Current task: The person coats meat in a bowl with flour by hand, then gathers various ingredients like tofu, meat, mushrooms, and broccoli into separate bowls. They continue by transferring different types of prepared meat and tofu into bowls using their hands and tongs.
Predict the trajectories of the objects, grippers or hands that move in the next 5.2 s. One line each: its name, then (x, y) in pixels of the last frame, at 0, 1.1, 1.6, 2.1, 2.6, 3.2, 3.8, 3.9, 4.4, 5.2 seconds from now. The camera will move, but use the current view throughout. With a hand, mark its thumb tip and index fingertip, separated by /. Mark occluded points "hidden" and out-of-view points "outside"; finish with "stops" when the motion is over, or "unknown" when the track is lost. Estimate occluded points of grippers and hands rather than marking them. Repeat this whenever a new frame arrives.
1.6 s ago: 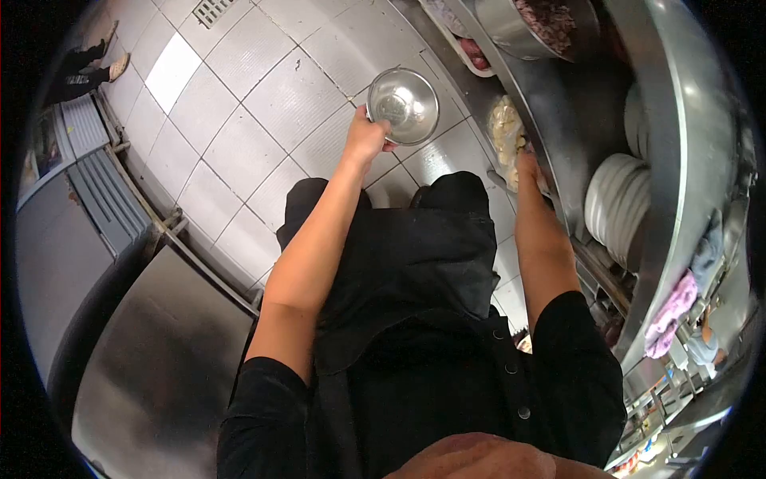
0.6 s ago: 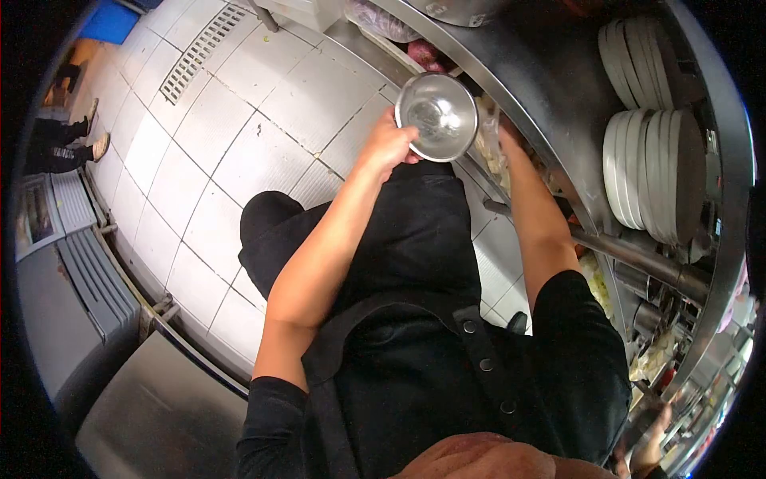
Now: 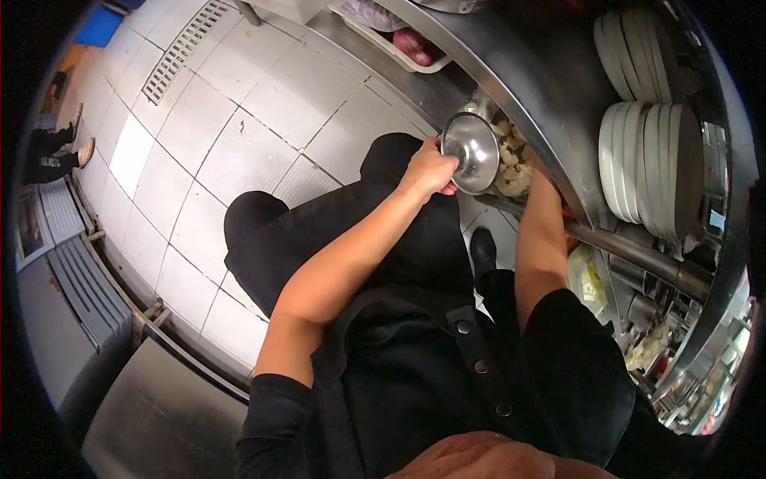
small steel bowl: (469, 153) (467, 142) (459, 142) (456, 144) (458, 144) (444, 132) (408, 119) (407, 122) (421, 123) hidden
pale yellow tofu pieces: (515, 156) (462, 146) (455, 145) (450, 148) (453, 147) (442, 133) (405, 120) (404, 121) (421, 121) hidden
left hand: (454, 158)/(445, 143) (449, 153)/(451, 133) (440, 151)/(442, 134) (436, 155)/(434, 139) (438, 154)/(437, 139) (428, 144)/(427, 127) (382, 135)/(383, 117) (380, 133)/(382, 115) (392, 112)/(394, 99) unknown
right hand: (547, 116)/(563, 114) (519, 129)/(514, 124) (510, 137)/(528, 127) (494, 105)/(517, 98) (526, 118)/(517, 107) (519, 118)/(522, 116) (515, 115)/(523, 107) (500, 119)/(504, 111) (486, 110)/(491, 117) unknown

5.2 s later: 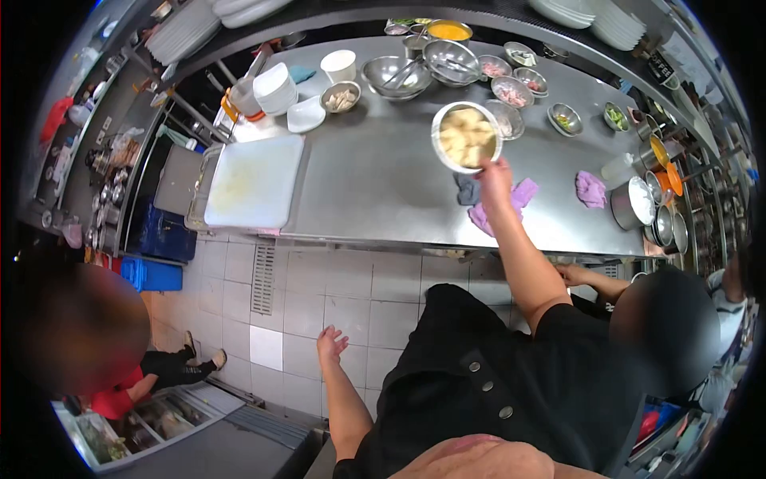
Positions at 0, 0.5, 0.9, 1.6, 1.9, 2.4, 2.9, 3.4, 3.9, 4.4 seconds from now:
small steel bowl: (467, 137) (539, 118) (539, 118) (539, 118) (539, 118) hidden hidden hidden hidden hidden
pale yellow tofu pieces: (467, 137) (539, 118) (539, 118) (539, 118) (539, 118) hidden hidden hidden hidden hidden
steel cooker lid with black top: hidden hidden hidden hidden hidden hidden hidden hidden (81, 176) (91, 162)
left hand: (332, 323)/(330, 324) (333, 313)/(333, 317) (321, 291)/(318, 289) (271, 348)/(272, 349) (250, 341)/(251, 345) (197, 357)/(200, 357) (142, 293)/(143, 292) (107, 191)/(109, 190) (101, 196)/(101, 194) (96, 184)/(95, 185)
right hand: (481, 153)/(482, 152) (546, 140)/(544, 139) (514, 92)/(509, 99) (386, 293)/(396, 289) (320, 271)/(329, 263) (168, 284)/(168, 278) (140, 257)/(143, 252) (112, 219)/(114, 217) (94, 167)/(95, 163) (87, 157)/(87, 154)

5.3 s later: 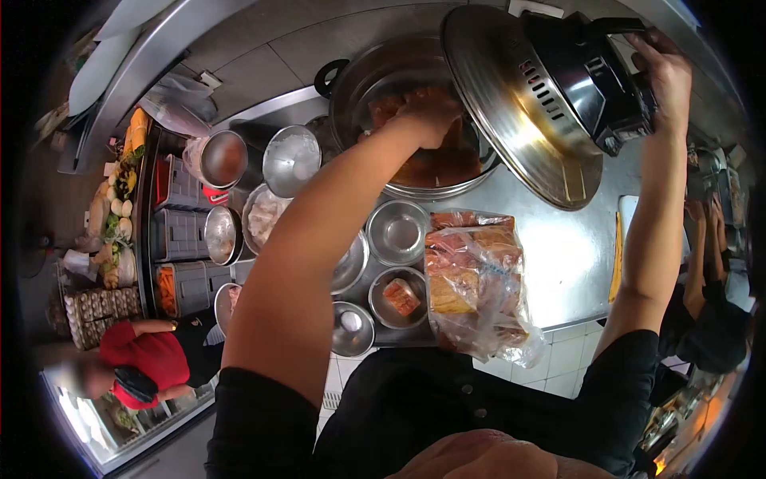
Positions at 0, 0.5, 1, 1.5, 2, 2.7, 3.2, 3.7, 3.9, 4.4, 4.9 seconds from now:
steel cooker lid with black top: (548, 98) (511, 104) (403, 116) (401, 131) (401, 131) (401, 131) (401, 131) (401, 131) (401, 131) (401, 131) hidden
roasted pork belly slab: (429, 108) (377, 97) (214, 324) (219, 347) (234, 352) (275, 302) (226, 295) (236, 270) (235, 273) (196, 292) (193, 308)
medium steel bowl: (343, 257) (343, 257) (343, 257) (343, 257) (334, 261) (298, 276) (254, 278) (266, 250) (268, 254) (222, 275) (214, 295)
left hand: (437, 126)/(452, 107) (382, 120)/(362, 81) (226, 333)/(201, 302) (229, 357)/(206, 332) (245, 368)/(221, 334) (252, 329)/(228, 308) (217, 313)/(212, 288) (226, 283)/(224, 256) (227, 286)/(225, 260) (191, 310)/(186, 289) (181, 314)/(187, 309)
right hand: (636, 30)/(631, 32) (582, 13)/(585, 10) (366, 39)/(394, 22) (299, 85)/(325, 59) (333, 261)/(334, 252) (287, 290)/(288, 293) (328, 212)/(339, 208) (251, 286)/(256, 279) (251, 291)/(255, 284) (259, 237)/(266, 230) (197, 245)/(200, 242)

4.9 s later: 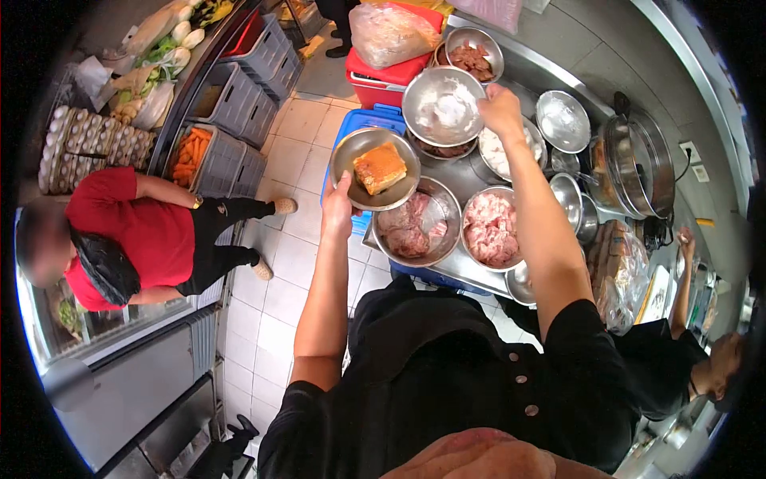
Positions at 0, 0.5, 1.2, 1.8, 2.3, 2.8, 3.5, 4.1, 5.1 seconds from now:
roasted pork belly slab: (379, 168) hidden hidden hidden hidden (367, 152) (409, 164) (416, 175) hidden
medium steel bowl: (375, 169) (388, 173) (378, 169) (409, 163) (397, 171) (350, 162) (388, 173) (396, 183) (382, 202)
flour-dusted steel bowl: (444, 107) (370, 134) (361, 131) (392, 122) (378, 131) (307, 147) (342, 151) (350, 160) (337, 186)
handful of red meat slices: hidden (442, 136) (444, 118) (386, 130) (368, 133) (324, 142) (370, 150) (369, 162) (346, 185)
shiny steel bowl: (591, 215) (591, 215) (591, 215) (591, 215) (591, 215) (591, 215) (591, 215) (586, 224) (567, 195)
left hand: (347, 167)/(348, 164) (351, 151)/(358, 153) (342, 154)/(347, 149) (370, 139)/(377, 138) (358, 143)/(360, 134) (314, 163)/(309, 150) (362, 171)/(354, 151) (352, 178)/(350, 163) (334, 203)/(328, 190)
right hand: (478, 99)/(484, 100) (421, 96)/(428, 97) (451, 112)/(450, 107) (398, 108)/(392, 98) (415, 70)/(414, 68) (594, 182)/(593, 182) (568, 242)/(569, 239) (607, 240)/(608, 241) (556, 121)/(555, 122)

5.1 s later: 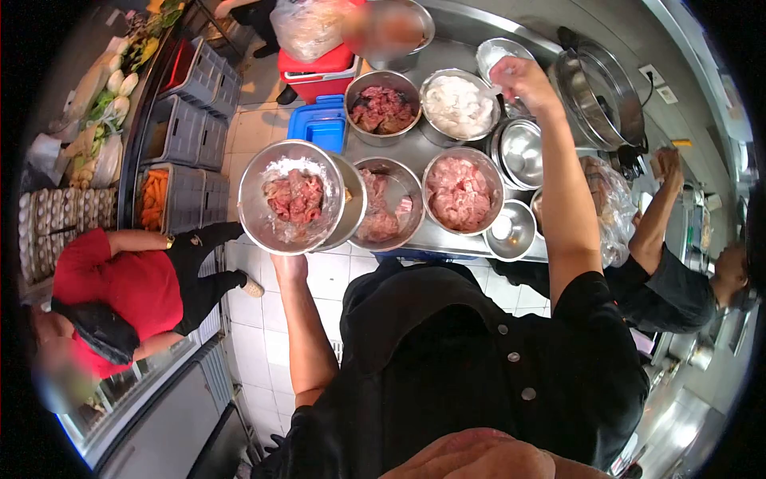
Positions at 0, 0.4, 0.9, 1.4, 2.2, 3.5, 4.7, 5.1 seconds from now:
medium steel bowl: (339, 201) (347, 191) (348, 204) (348, 194) (375, 325) (328, 471) outside outside
flour-dusted steel bowl: (291, 198) (299, 183) (298, 202) (299, 186) (340, 331) outside outside outside
handful of red meat slices: (294, 196) (301, 182) (301, 201) (303, 186) (337, 333) hidden outside outside
shiny steel bowl: (525, 152) (525, 152) (525, 152) (525, 152) (510, 233) outside outside outside
handful of white meat pieces: hidden hidden (452, 97) (531, 152) (496, 212) outside outside outside
left hand: (286, 219)/(279, 207) (287, 207)/(286, 195) (288, 222)/(285, 209) (285, 209)/(283, 197) (336, 334)/(337, 326) (336, 476)/(333, 477) outside outside
right hand: (495, 75)/(496, 76) (529, 127)/(525, 118) (451, 83)/(449, 82) (534, 144)/(535, 135) (535, 214)/(531, 201) outside outside outside

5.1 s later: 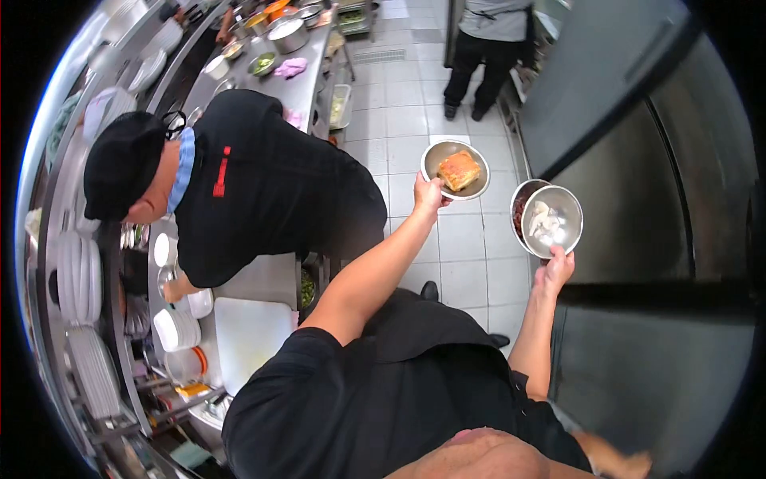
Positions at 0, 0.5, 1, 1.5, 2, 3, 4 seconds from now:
roasted pork belly slab: (458, 170) (419, 92) (357, 68) (259, 106) stops
medium steel bowl: (455, 170) (418, 94) (356, 70) (259, 107) (259, 99) stops
flour-dusted steel bowl: (535, 216) (525, 127) (461, 61) (349, 55) (291, 76) (307, 71) (307, 71)
handful of red meat slices: (519, 213) (518, 132) (456, 74) hidden hidden (309, 77) (309, 77)
shiny steel bowl: (552, 222) (538, 125) (469, 55) (354, 43) (296, 61) (323, 31) (331, 25)
handful of white meat pieces: (546, 222) (531, 125) (465, 54) (351, 42) (295, 59) (322, 29) (331, 23)
left hand: (441, 179)/(436, 169) (410, 98)/(399, 102) (357, 66)/(348, 73) (269, 96)/(267, 99) (284, 63)/(280, 68) (319, 31)/(318, 32) (329, 25)/(328, 26)
right hand: (554, 243)/(561, 232) (544, 131)/(544, 124) (480, 50)/(475, 48) (364, 33)/(359, 34) (310, 48)/(313, 50) (328, 52)/(328, 52) (331, 43)/(332, 45)

